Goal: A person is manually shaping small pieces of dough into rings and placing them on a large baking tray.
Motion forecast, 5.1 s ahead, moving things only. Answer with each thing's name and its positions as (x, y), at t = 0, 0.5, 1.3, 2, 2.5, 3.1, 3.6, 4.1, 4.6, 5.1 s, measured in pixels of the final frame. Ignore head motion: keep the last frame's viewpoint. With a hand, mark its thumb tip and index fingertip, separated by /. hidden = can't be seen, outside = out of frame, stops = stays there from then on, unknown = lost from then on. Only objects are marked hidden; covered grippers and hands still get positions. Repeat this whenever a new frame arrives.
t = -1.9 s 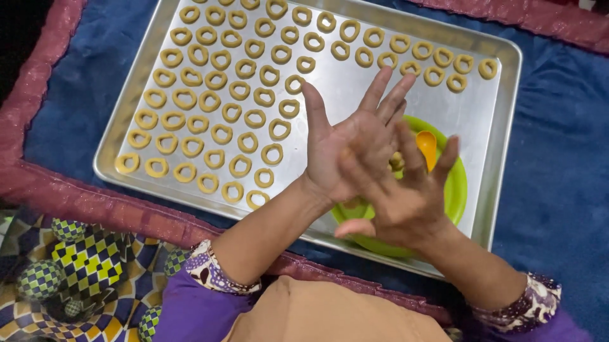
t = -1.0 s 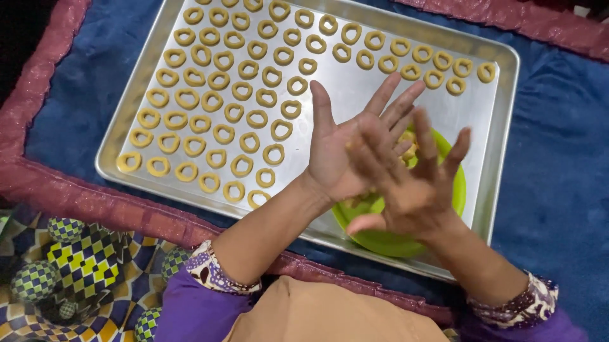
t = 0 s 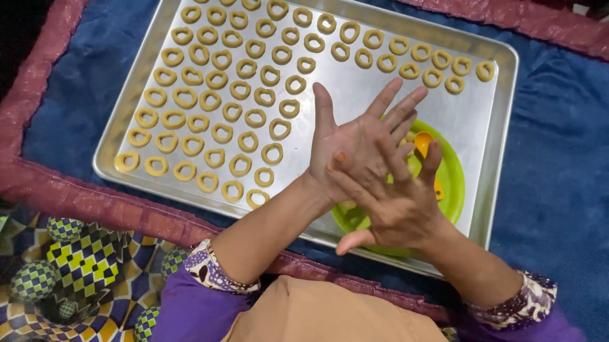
small yellow dough piece: hidden hidden (374, 158) (416, 125) (383, 118) (402, 123) (406, 128) (491, 81) (486, 84) (480, 89)
left hand: (317, 80)/(397, 81) (312, 85)/(392, 83) (322, 88)/(421, 81) (410, 138)/(414, 127) (382, 100)/(375, 77) (392, 124)/(399, 110) (399, 125)/(408, 111) (478, 75)/(483, 63) (488, 63)/(487, 61) (488, 26)/(459, 40)
right hand: (328, 248)/(326, 165) (327, 234)/(331, 154) (382, 192)/(381, 114) (439, 130)/(425, 102) (402, 143)/(407, 124) (416, 119)/(416, 110) (407, 116)/(411, 111) (497, 76)/(503, 71) (498, 71)/(502, 67) (445, 105)/(443, 97)

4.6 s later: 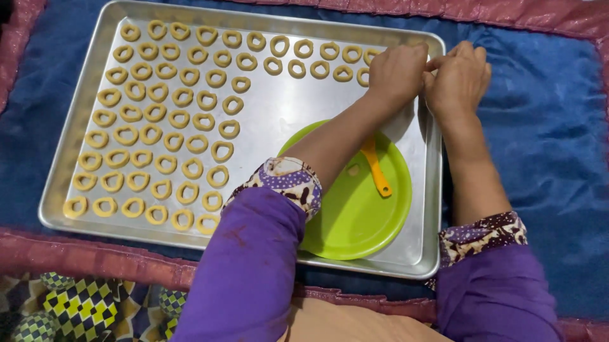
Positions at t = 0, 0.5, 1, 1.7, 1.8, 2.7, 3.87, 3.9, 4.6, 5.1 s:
small yellow dough piece: (413, 89) (409, 95) (405, 101) stops
small yellow dough piece: hidden hidden hidden (322, 162) (324, 153) hidden (269, 181) (269, 182) (287, 162) hidden
left hand: (418, 67)/(417, 64) (382, 44)/(365, 58) (284, 109)/(282, 93) (272, 108)/(285, 95) (274, 108)/(289, 96) (221, 120)/(296, 86) (222, 119)/(297, 94) (222, 118)/(295, 95) (231, 121)/(315, 92) (228, 121)/(313, 95)
right hand: (429, 73)/(432, 69) (379, 113)/(376, 107) (314, 180)/(304, 172) (327, 163)/(322, 155) (328, 146)/(323, 140) (277, 256)/(271, 172) (268, 269)/(271, 189) (268, 270)/(270, 190) (282, 238)/(287, 157) (277, 259)/(267, 178)

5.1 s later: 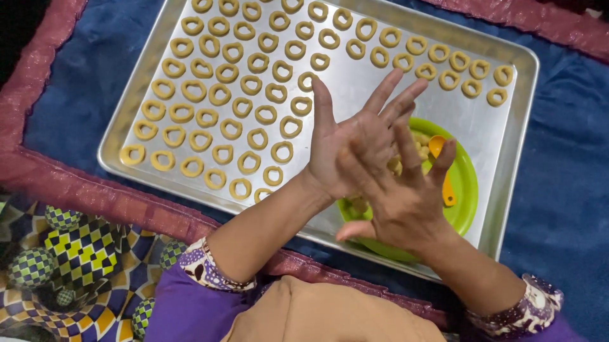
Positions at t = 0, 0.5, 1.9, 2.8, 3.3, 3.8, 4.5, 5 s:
small yellow dough piece: hidden hidden (364, 138) hidden hidden (376, 156) (400, 129) (407, 123)
left hand: (311, 83)/(402, 71) (310, 82)/(393, 73) (318, 90)/(396, 80) (312, 84)/(394, 74) (311, 84)/(394, 74) (313, 89)/(408, 77) (397, 107)/(408, 106) (391, 106)/(387, 89)
right hand: (327, 234)/(335, 150) (325, 227)/(337, 144) (341, 204)/(362, 127) (329, 223)/(337, 154) (329, 227)/(333, 155) (377, 184)/(393, 107) (440, 125)/(419, 105) (425, 131)/(424, 112)

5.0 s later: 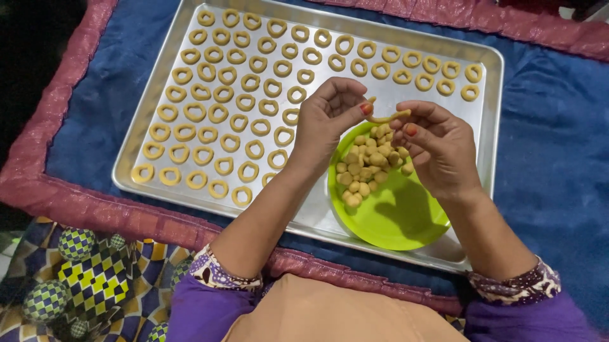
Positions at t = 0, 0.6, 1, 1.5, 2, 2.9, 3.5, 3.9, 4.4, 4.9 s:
small yellow dough piece: (383, 119) (383, 123) (358, 80) (335, 81) stops
small yellow dough piece: hidden hidden hidden hidden hidden hidden (345, 140) (341, 141) (336, 143) (331, 147)
left hand: (371, 105)/(366, 91) (375, 123)/(378, 111) (354, 78)/(357, 66) (326, 66)/(326, 64) (324, 51)/(322, 35) (307, 91)/(366, 73) (294, 90)/(363, 70) (290, 92)/(366, 64) (292, 90)/(371, 69) (291, 84)/(367, 67)
right hand: (406, 127)/(404, 110) (390, 117)/(393, 109) (366, 71)/(366, 66) (342, 75)/(342, 74) (356, 68)/(354, 64) (333, 193)/(334, 152) (333, 205)/(341, 125) (330, 210)/(337, 134) (324, 220)/(326, 139) (321, 222)/(325, 149)

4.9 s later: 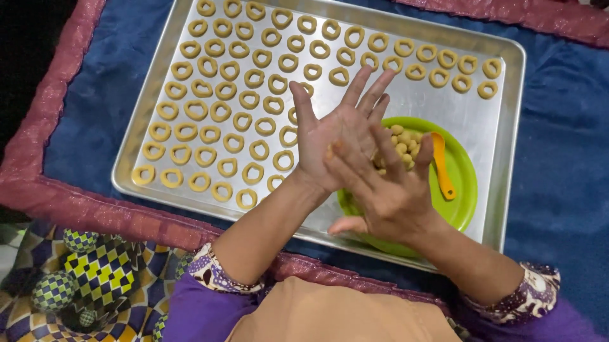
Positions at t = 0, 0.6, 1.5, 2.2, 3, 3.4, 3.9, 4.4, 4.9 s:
small yellow dough piece: (332, 149) (357, 139) hidden (342, 143) (341, 146) (367, 156) (412, 124) (381, 120) (392, 125)
left hand: (291, 84)/(370, 66) (294, 86)/(380, 69) (296, 89)/(381, 72) (297, 91)/(383, 75) (300, 90)/(388, 76) (315, 90)/(400, 79) (411, 136)/(412, 123) (381, 101)/(372, 84) (380, 118)/(388, 105)
right hand: (320, 225)/(326, 151) (338, 195)/(353, 116) (334, 213)/(336, 136) (331, 215)/(339, 130) (333, 215)/(338, 136) (378, 183)/(379, 117) (410, 121)/(402, 109) (387, 143)/(395, 124) (400, 119)/(408, 108)

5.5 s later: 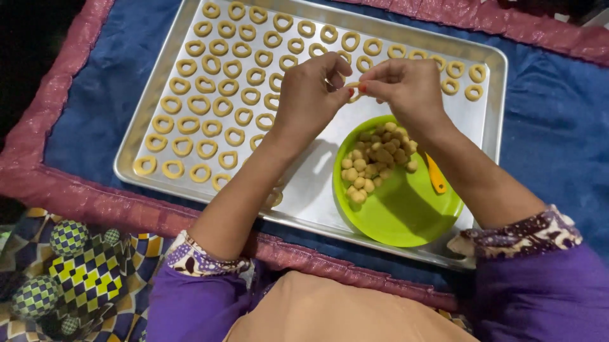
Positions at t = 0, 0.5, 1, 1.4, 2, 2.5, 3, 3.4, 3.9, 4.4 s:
small yellow dough piece: (352, 92) (326, 99) stops
small yellow dough piece: hidden hidden hidden hidden hidden (378, 157) (371, 155) (365, 154) (357, 152) (356, 146)
left hand: (347, 92)/(347, 77) (317, 90)/(318, 86) (321, 56)/(319, 36) (385, 101)/(387, 77) (405, 144)/(410, 129) (353, 105)/(403, 97) (302, 91)/(383, 76) (305, 91)/(390, 77) (308, 97)/(390, 81) (308, 97)/(390, 88)
right hand: (365, 88)/(362, 83) (337, 93)/(338, 93) (373, 95)/(370, 94) (393, 165)/(378, 151) (390, 171)/(398, 166) (383, 164)/(381, 151) (335, 231)/(343, 158) (334, 224)/(344, 150) (340, 213)/(353, 142) (340, 211)/(355, 135)

